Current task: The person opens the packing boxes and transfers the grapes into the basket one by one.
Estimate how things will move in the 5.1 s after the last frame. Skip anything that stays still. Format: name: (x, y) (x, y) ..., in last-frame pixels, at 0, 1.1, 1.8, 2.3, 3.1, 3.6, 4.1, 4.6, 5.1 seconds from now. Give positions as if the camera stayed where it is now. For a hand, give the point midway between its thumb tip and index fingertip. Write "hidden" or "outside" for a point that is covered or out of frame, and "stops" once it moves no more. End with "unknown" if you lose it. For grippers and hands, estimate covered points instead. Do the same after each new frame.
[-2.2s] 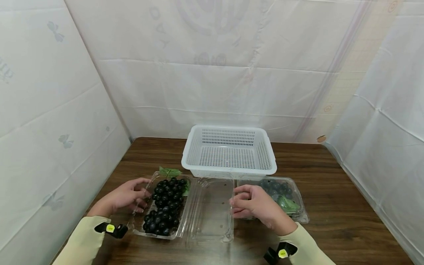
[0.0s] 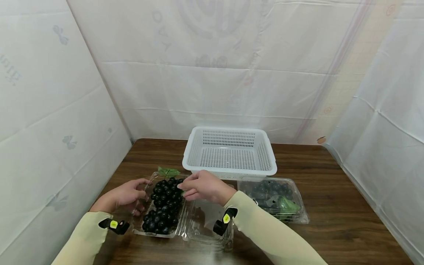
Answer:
right hand: (174, 187) (171, 175) (171, 178) (163, 183) (164, 189) (164, 188) (164, 186) (164, 183) (165, 180)

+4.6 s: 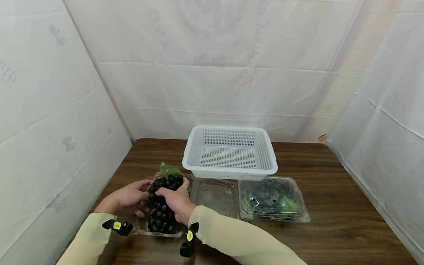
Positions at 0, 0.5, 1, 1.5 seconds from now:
bunch of dark grapes with leaves: (164, 202) (166, 199) (168, 191) (171, 182)
right hand: (164, 183) (165, 180) (167, 172) (171, 161)

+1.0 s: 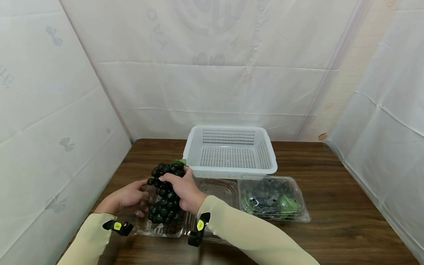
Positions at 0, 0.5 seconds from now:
bunch of dark grapes with leaves: (167, 191) (170, 182)
right hand: (166, 172) (170, 161)

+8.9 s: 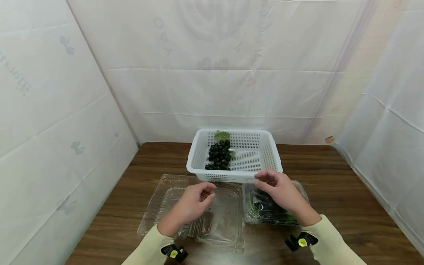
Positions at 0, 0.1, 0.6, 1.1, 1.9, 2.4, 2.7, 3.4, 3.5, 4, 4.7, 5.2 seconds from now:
left hand: (211, 193) (213, 193) (223, 197) (230, 201) (239, 204) stops
right hand: (250, 181) (252, 183) (257, 195) (261, 209) (263, 211) (262, 211) (261, 211) (256, 210) (255, 210) (255, 211) (254, 205) (255, 206)

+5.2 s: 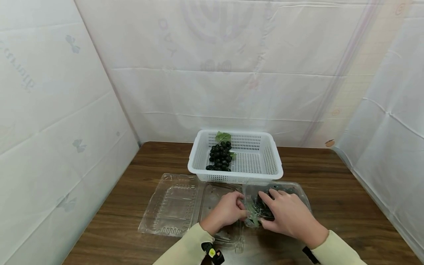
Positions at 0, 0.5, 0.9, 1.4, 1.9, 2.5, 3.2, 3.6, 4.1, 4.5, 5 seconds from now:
clear plastic clamshell box: (277, 205) (276, 205) (275, 205) (275, 205) (275, 205) (276, 205) (278, 207) (285, 210) (294, 210) (307, 208) (315, 207)
bunch of dark grapes with leaves: (274, 208) (274, 208) (274, 208) (274, 208) (274, 208) (274, 208) (276, 213) (282, 217) (292, 221) (305, 228) (310, 231)
left hand: (243, 207) (243, 207) (243, 207) (243, 208) (243, 208) (243, 208) (244, 210) (248, 216) (258, 220) (267, 222) (270, 218)
right hand: (255, 208) (265, 210) (276, 210) (285, 210) (285, 211) (287, 208) (292, 202) (301, 199) (316, 185) (328, 173) (341, 169)

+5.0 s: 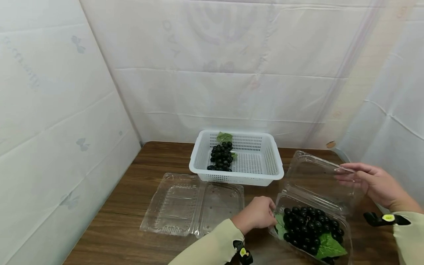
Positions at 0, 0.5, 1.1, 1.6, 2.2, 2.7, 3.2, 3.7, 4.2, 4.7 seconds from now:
clear plastic clamshell box: (316, 208) (316, 208) (307, 212) (304, 216) (301, 218) (297, 217) (294, 219) stops
bunch of dark grapes with leaves: (311, 231) (306, 229) (290, 225) (286, 224) (285, 224) (284, 223) (281, 223) (276, 220) stops
left hand: (271, 218) (268, 208) (254, 198) (255, 192) (247, 192) (248, 211) (250, 213) (247, 206) stops
right hand: (341, 170) (347, 172) (344, 195) (339, 211) (333, 209) (298, 208) (295, 211) (291, 211) (290, 207) (277, 199)

